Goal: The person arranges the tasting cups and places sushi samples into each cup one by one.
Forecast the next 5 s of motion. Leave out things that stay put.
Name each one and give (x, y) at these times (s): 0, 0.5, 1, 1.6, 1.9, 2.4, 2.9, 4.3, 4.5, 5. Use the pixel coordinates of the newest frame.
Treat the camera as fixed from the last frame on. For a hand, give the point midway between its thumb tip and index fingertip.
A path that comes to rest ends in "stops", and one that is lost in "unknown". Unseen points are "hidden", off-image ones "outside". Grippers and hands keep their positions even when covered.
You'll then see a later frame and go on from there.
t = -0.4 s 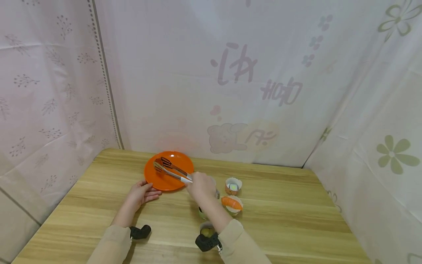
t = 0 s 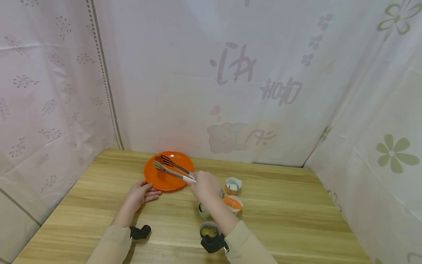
metal tongs with white grips: (185, 175) (190, 176) (197, 179) (206, 185) (215, 189) (230, 194) (241, 200) (271, 219) (274, 223) (282, 230)
red roe sushi: (161, 161) (164, 161) (168, 163) (175, 167) (181, 171) (192, 175) (200, 180) (223, 203) (225, 207) (231, 215)
right hand: (197, 182) (202, 179) (209, 182) (221, 189) (230, 193) (244, 199) (256, 205) (287, 223) (290, 226) (299, 232)

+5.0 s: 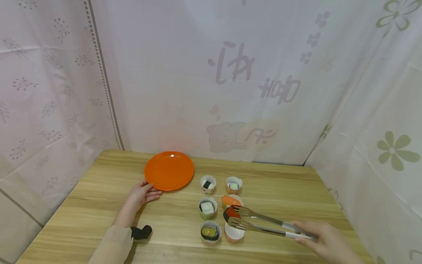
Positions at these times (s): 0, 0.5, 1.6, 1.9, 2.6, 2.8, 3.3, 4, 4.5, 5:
metal tongs with white grips: (282, 229) (286, 234) (286, 237) (285, 237) (285, 236) (285, 235) (286, 227) (295, 210) (301, 207) (301, 204)
red roe sushi: (231, 215) (235, 220) (235, 226) (235, 226) (233, 229) stops
right hand: (299, 231) (303, 235) (301, 239) (301, 240) (301, 239) (302, 237) (302, 230) (311, 216) (315, 214) (315, 212)

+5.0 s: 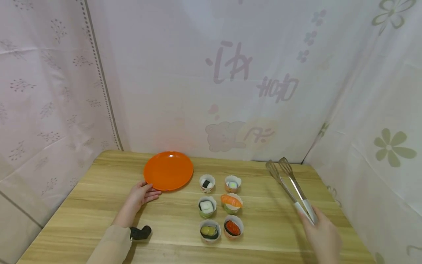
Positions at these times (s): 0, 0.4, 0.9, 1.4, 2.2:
metal tongs with white grips: (300, 202) (299, 200) (295, 201) (292, 203) (290, 205)
right hand: (314, 209) (311, 207) (307, 207) (302, 209) (300, 211)

